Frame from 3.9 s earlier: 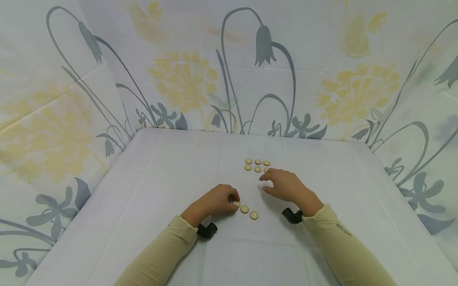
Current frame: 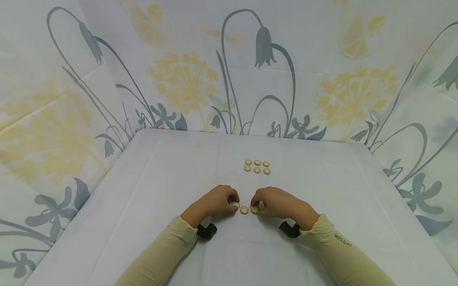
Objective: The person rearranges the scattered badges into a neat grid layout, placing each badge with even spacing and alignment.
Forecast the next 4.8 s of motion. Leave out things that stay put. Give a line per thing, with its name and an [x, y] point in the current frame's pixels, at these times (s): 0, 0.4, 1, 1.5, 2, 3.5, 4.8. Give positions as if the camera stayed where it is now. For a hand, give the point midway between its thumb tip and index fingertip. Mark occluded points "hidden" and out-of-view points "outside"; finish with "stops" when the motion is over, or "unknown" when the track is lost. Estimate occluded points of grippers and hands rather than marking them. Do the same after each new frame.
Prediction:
small round gold badge: [254, 210] [256, 203] [260, 193] [263, 186] [266, 182] [267, 178] hidden
right hand: [256, 209] [258, 204] [262, 194] [265, 187] [267, 181] [269, 179] [266, 182]

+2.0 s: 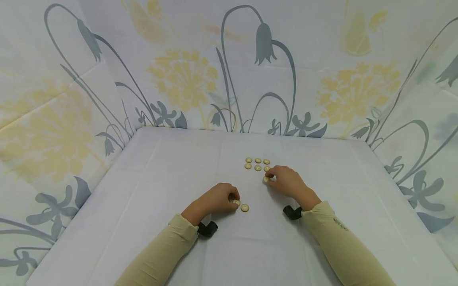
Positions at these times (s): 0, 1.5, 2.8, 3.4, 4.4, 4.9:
right hand: [268, 179] [269, 177] [266, 180] [260, 186] [251, 197] [246, 203]

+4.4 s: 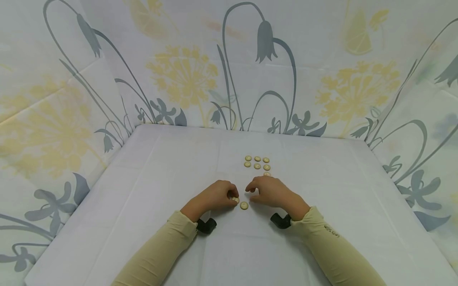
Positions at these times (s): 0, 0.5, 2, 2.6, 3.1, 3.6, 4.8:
small round gold badge: [244, 206] [244, 206] [243, 205] [243, 205] [243, 203] [245, 198] [252, 183]
right hand: [250, 195] [246, 201] [245, 206] [244, 205] [244, 203] [246, 197] [252, 181]

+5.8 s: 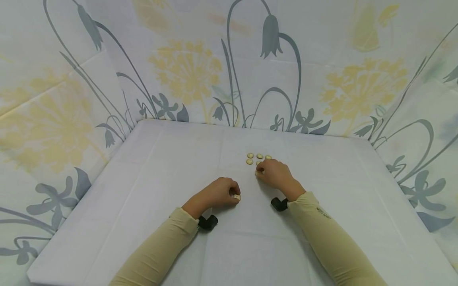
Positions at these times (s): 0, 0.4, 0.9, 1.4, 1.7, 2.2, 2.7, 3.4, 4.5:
small round gold badge: [237, 197] [237, 197] [237, 197] [237, 197] [237, 196] [237, 193] [239, 189] [244, 179] hidden
left hand: [240, 198] [240, 198] [240, 198] [241, 198] [241, 197] [241, 195] [244, 190] [247, 180] unknown

